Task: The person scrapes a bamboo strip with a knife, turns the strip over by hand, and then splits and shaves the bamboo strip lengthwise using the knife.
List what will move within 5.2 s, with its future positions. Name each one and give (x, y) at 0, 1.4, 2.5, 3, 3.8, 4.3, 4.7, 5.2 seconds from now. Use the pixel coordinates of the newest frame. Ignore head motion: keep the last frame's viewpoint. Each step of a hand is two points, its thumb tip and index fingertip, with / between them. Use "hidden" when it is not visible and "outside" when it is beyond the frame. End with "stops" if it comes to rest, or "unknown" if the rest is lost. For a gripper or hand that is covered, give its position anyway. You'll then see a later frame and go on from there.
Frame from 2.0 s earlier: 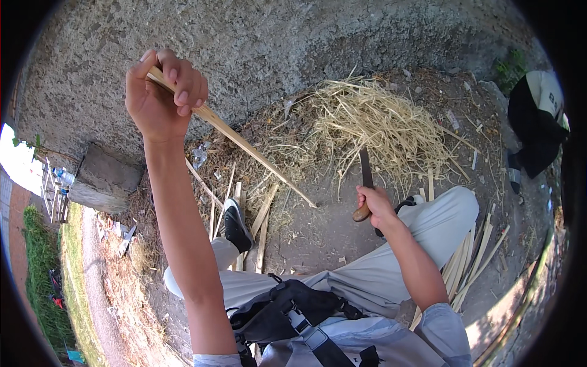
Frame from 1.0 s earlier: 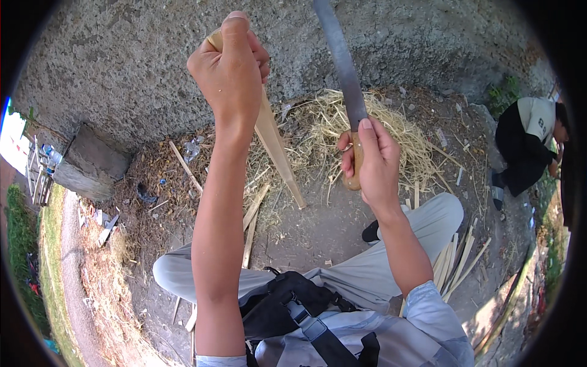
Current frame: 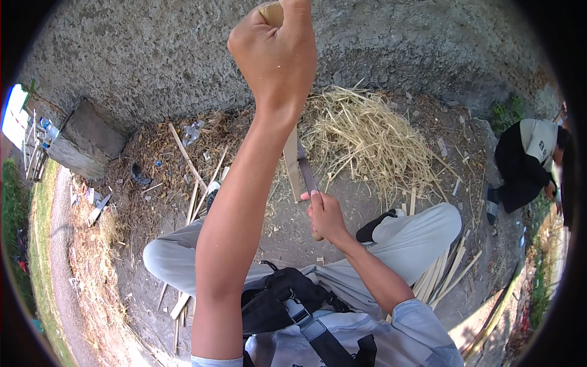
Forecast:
long flat bamboo strip: (291, 151) (271, 124) (289, 135) (283, 130) (292, 128) (268, 125) (279, 118) (273, 115)
wooden-handled knife: (308, 176) (287, 157) (301, 166) (302, 151) (304, 185) (302, 189) (295, 166) (281, 170)
left hand: outside/(297, 39) outside/(249, 26) outside/(299, 38) outside/(289, 38) (276, 1)/(285, 51) (253, 11)/(258, 53) outside/(261, 48) outside/(222, 35)
right hand: (314, 191)/(304, 198) (297, 184)/(294, 193) (301, 186)/(298, 193) (308, 165)/(292, 178) (306, 196)/(299, 210) (304, 199)/(300, 212) (294, 190)/(289, 192) (287, 191)/(280, 201)

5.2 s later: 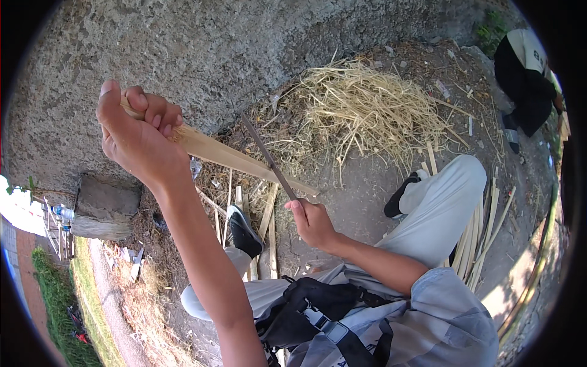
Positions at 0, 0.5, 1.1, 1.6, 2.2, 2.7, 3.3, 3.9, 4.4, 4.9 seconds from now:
long flat bamboo strip: (225, 155) (227, 151) (221, 161) (237, 161) (244, 171) (233, 172) (237, 164) (224, 169) (232, 162) (232, 163)
wooden-handled knife: (283, 181) (304, 181) (287, 150) (274, 171) (309, 186) (293, 181) (286, 174) (261, 177) (271, 173) (291, 182)
left hand: (110, 81)/(138, 106) (118, 74)/(155, 89) (113, 118)/(150, 115) (102, 110)/(142, 122) (113, 126)/(150, 153) (99, 135)/(131, 163) (106, 113)/(142, 131) (97, 135)/(125, 142) (102, 118)/(139, 123) (105, 121)/(142, 125)
right hand: (295, 200)/(293, 211) (309, 191)/(318, 206) (310, 166)/(300, 184) (287, 193)/(284, 209) (313, 190)/(318, 210) (301, 190)/(307, 210) (297, 187)/(300, 202) (274, 194)/(283, 209) (280, 187)/(289, 204) (295, 192)/(302, 204)

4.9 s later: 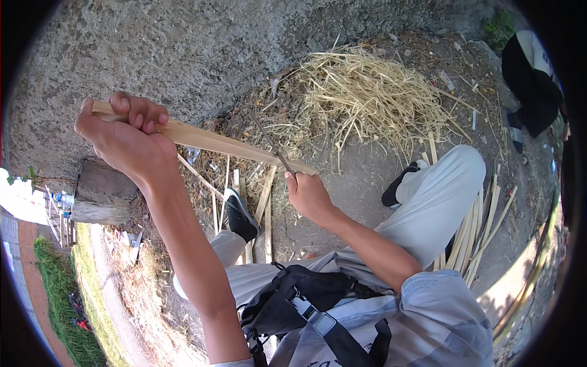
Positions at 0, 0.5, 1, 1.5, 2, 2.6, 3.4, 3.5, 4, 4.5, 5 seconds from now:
long flat bamboo strip: (213, 141) (219, 134) (221, 131) (223, 126) (225, 117) (216, 121) (211, 126) (212, 126) (210, 112) (211, 115) (226, 106)
wooden-handled knife: (283, 162) (306, 168) (318, 174) (329, 184) (324, 179) (313, 171) (321, 168) (322, 164) (257, 126) (294, 163) (280, 144)
left hand: (87, 106)/(122, 107) (94, 87)/(132, 89) (97, 78)/(134, 82) (99, 78)/(137, 79) (102, 54)/(148, 55) (96, 68)/(134, 67) (97, 69)/(133, 60) (101, 71)/(132, 58) (129, 37)/(149, 48) (118, 51)/(140, 76) (129, 29)/(160, 58)
right hand: (287, 172)/(294, 185) (311, 176)/(316, 189) (322, 183)/(325, 190) (335, 195)/(336, 195) (328, 192)/(331, 195) (317, 180)/(323, 186) (317, 175)/(324, 186) (318, 170)/(324, 182) (279, 152)/(274, 163) (298, 175)/(302, 188) (286, 165)/(284, 179)

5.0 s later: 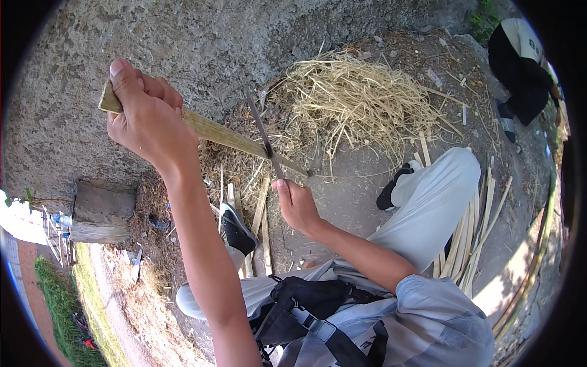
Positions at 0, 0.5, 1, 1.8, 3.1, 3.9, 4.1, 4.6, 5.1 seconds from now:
long flat bamboo strip: (216, 133) (231, 139) (200, 150) (203, 153) (209, 160) (206, 168) (203, 168) (200, 166) (193, 161)
wooden-handled knife: (273, 160) (287, 159) (290, 170) (280, 176) (271, 185) (297, 189) (279, 188) (285, 188) (274, 185)
left hand: (117, 62)/(149, 89) (125, 70)/(159, 77) (105, 83)/(113, 100) (96, 97)/(115, 122) (92, 105)/(118, 131) (92, 121)/(112, 147) (88, 115)/(109, 144) (88, 117)/(108, 142) (95, 104)/(118, 128)
right hand: (280, 180)/(280, 193) (293, 176)/(294, 194) (297, 178)/(297, 194) (290, 182)/(285, 204) (281, 204)/(288, 206) (301, 205)/(305, 205) (289, 206)/(293, 204) (290, 206)/(294, 204) (284, 205)/(286, 203)

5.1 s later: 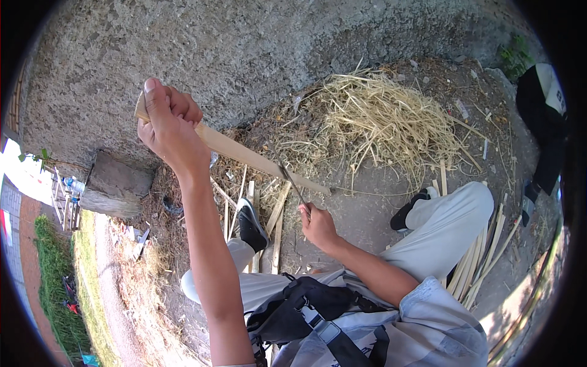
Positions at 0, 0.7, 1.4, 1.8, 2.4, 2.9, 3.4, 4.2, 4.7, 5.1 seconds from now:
long flat bamboo strip: (237, 151) (245, 155) (252, 153) (245, 158) (236, 165) (239, 159) (259, 151) (246, 164) (243, 162) (239, 166)
wooden-handled knife: (295, 190) (303, 192) (320, 199) (311, 198) (323, 204) (294, 193) (302, 185) (311, 197) (300, 195) (310, 193)
left hand: (149, 77)/(168, 106) (153, 76)/(173, 108) (156, 74)/(170, 105) (144, 85)/(156, 115) (136, 106)/(149, 138) (140, 94)/(152, 128) (162, 68)/(174, 109) (140, 103)/(156, 137) (131, 103)/(151, 138) (128, 114)/(148, 147)
right hand: (301, 210)/(303, 208) (305, 210)/(308, 208) (317, 211)/(319, 212) (311, 213)/(315, 214) (321, 220)/(325, 220) (297, 211)/(301, 209) (305, 208)/(308, 209) (313, 213)/(316, 212) (303, 215)/(305, 212) (311, 208)/(314, 208)

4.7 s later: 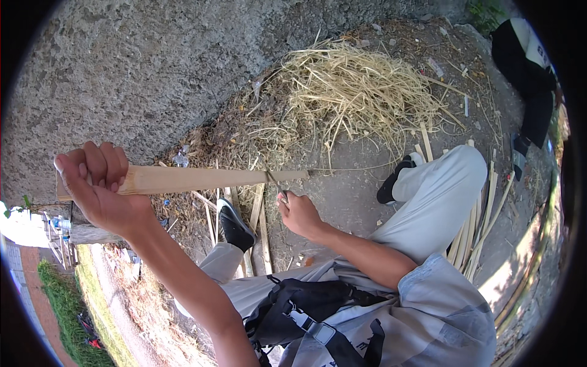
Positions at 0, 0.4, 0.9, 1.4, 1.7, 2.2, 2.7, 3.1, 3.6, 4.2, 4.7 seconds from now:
long flat bamboo strip: (188, 179) (186, 183) (186, 183) (191, 187) (198, 198) (182, 181) (175, 182) (179, 186) (175, 190) (168, 196) (166, 195)
wooden-handled knife: (276, 184) (288, 180) (279, 184) (279, 181) (309, 184) (314, 189) (317, 190) (299, 192) (283, 193) (315, 185) (317, 186)
left hand: (57, 155)/(87, 182) (60, 164)/(89, 190) (61, 160)/(87, 194) (70, 176)/(87, 206) (69, 212)/(87, 234) (72, 167)/(83, 192) (72, 178)/(81, 199) (67, 181)/(80, 205) (68, 190)/(79, 213) (74, 199)/(86, 222) (83, 194)/(91, 208)
right hand: (283, 206)/(286, 201) (292, 196)/(295, 194) (282, 196)/(287, 199) (281, 194)/(285, 194) (309, 195)/(312, 196) (314, 202)/(316, 204) (319, 202)/(324, 202) (303, 200)/(307, 203) (287, 202)/(292, 204) (315, 192)/(323, 201) (319, 194)/(326, 203)

